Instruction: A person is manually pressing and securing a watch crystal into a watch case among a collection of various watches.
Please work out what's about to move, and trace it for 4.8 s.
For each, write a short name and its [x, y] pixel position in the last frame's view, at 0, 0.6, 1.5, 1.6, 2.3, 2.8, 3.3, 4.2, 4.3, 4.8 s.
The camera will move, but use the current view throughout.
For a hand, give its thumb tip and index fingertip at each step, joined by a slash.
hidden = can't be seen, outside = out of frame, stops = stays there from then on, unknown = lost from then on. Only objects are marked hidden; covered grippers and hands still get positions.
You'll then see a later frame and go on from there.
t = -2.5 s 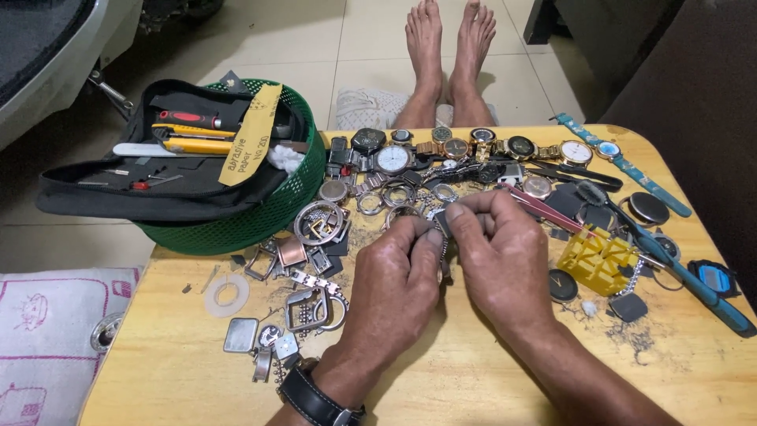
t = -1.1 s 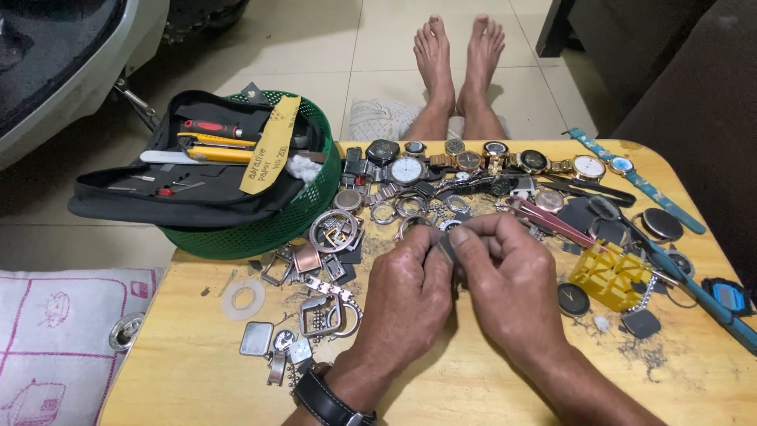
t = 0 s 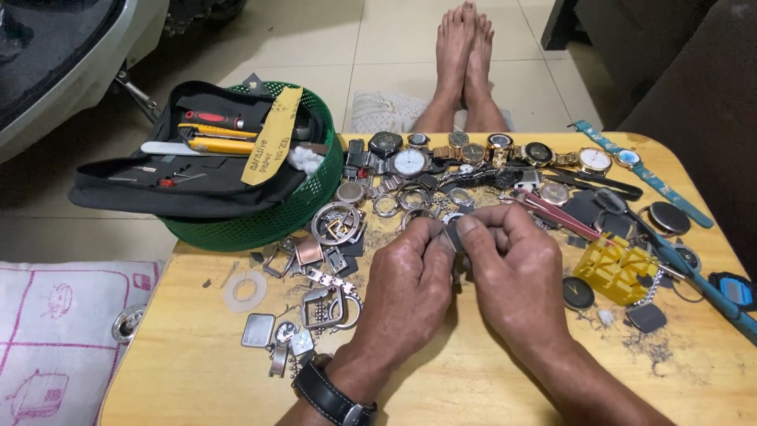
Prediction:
small dark piece of sandpaper: [454, 237] [465, 225] [459, 229] [453, 238] [461, 228] stops
right hand: [465, 230]/[464, 228] [476, 222]/[474, 222] [471, 226]/[472, 228] [466, 232]/[467, 231] [475, 222]/[473, 223] [473, 226]/[471, 229] [476, 228]/[481, 220] [467, 233]/[464, 228] [474, 226]/[469, 222] [473, 227]/[480, 209]

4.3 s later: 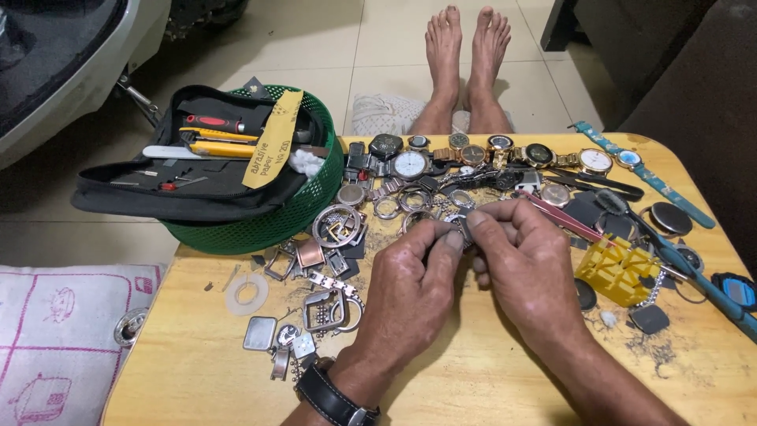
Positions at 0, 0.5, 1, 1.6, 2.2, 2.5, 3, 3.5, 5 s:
metal watch with silver link band: [460, 240] [455, 242] [456, 245] [464, 262] [457, 260] [457, 264] [459, 262] [457, 252] [449, 252]
small dark piece of sandpaper: [466, 227] [463, 232] [465, 230] [461, 229] [459, 233] [453, 241] [452, 242] [465, 227] [465, 231]
left hand: [456, 244]/[467, 255] [461, 250]/[460, 258] [451, 242]/[453, 246] [456, 248]/[461, 259] [447, 242]/[460, 251] [450, 241]/[461, 248] [455, 250]/[465, 250] [462, 256]/[471, 249] [454, 260]/[469, 254]
right hand: [475, 227]/[470, 223] [474, 229]/[481, 210] [476, 228]/[476, 216] [472, 225]/[479, 211] [466, 229]/[470, 224] [461, 237]/[463, 231] [462, 239]/[462, 231] [474, 224]/[478, 217] [475, 227]/[478, 225]

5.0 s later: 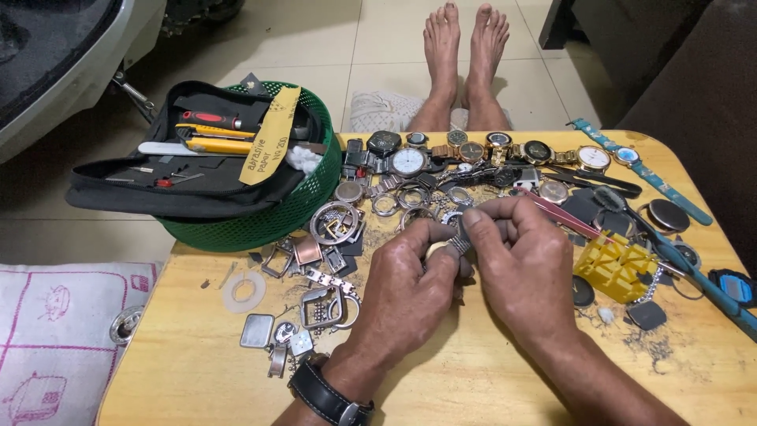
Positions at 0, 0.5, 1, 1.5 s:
left hand: [452, 257]/[467, 250] [446, 259]/[464, 245] [474, 260]/[464, 240] [459, 257]/[474, 236]

